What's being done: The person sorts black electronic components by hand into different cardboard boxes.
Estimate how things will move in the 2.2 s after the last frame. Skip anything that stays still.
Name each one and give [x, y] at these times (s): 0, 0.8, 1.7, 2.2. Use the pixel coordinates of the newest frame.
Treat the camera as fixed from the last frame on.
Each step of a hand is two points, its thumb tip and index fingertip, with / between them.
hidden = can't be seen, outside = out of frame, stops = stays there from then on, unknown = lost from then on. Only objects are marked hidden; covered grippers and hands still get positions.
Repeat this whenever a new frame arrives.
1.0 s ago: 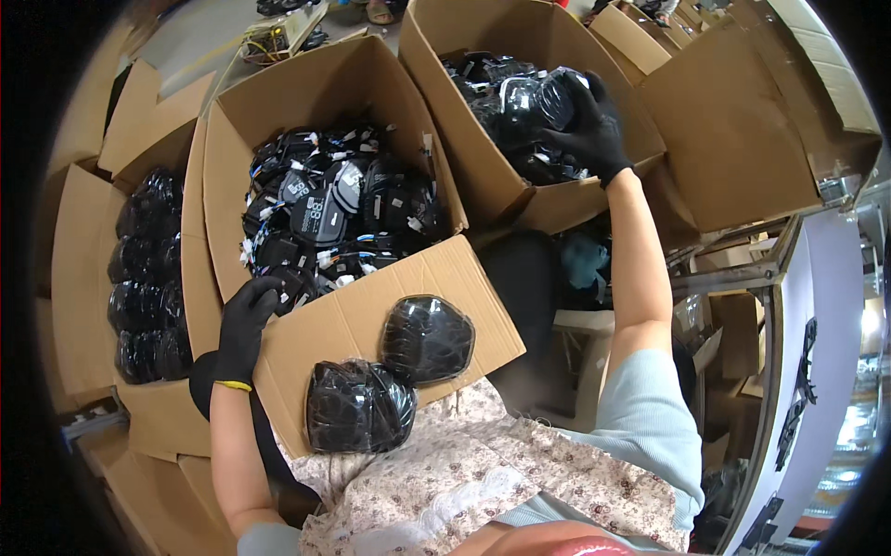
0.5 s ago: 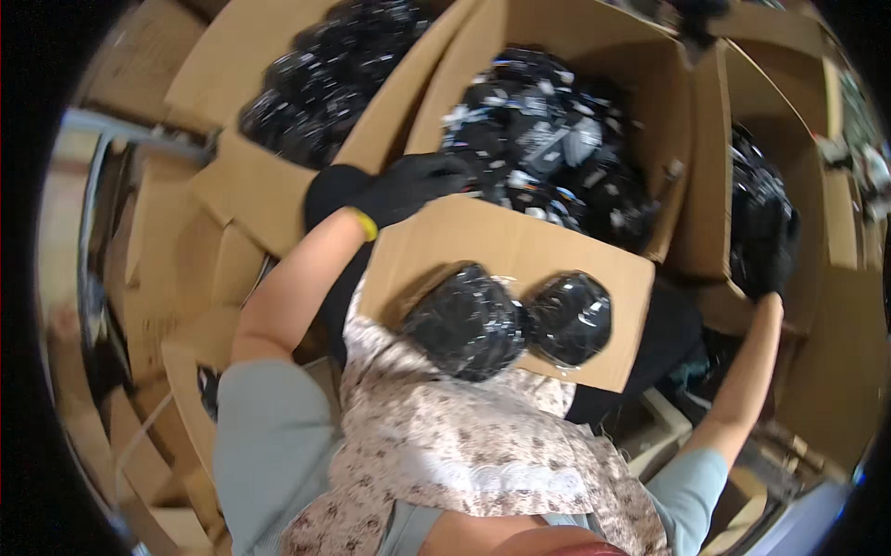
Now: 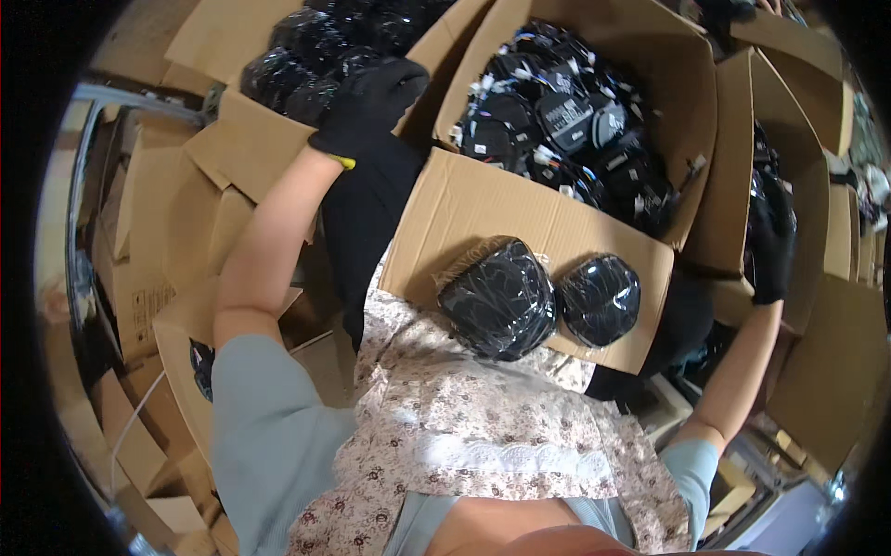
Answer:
plastic-wrapped black component: [773, 215] [778, 244] stops
black digital display unit: [564, 120] [574, 105] [591, 157] [599, 178]
plastic-wrapped black component: [599, 299] [599, 299] [595, 291] [623, 295]
left hand: [418, 84]/[420, 75] [580, 105]/[572, 83] [586, 129]/[588, 117] [588, 190]/[595, 162]
right hand: [753, 204]/[765, 175] [671, 275]/[685, 242] [578, 328]/[609, 261] [605, 348]/[644, 272]

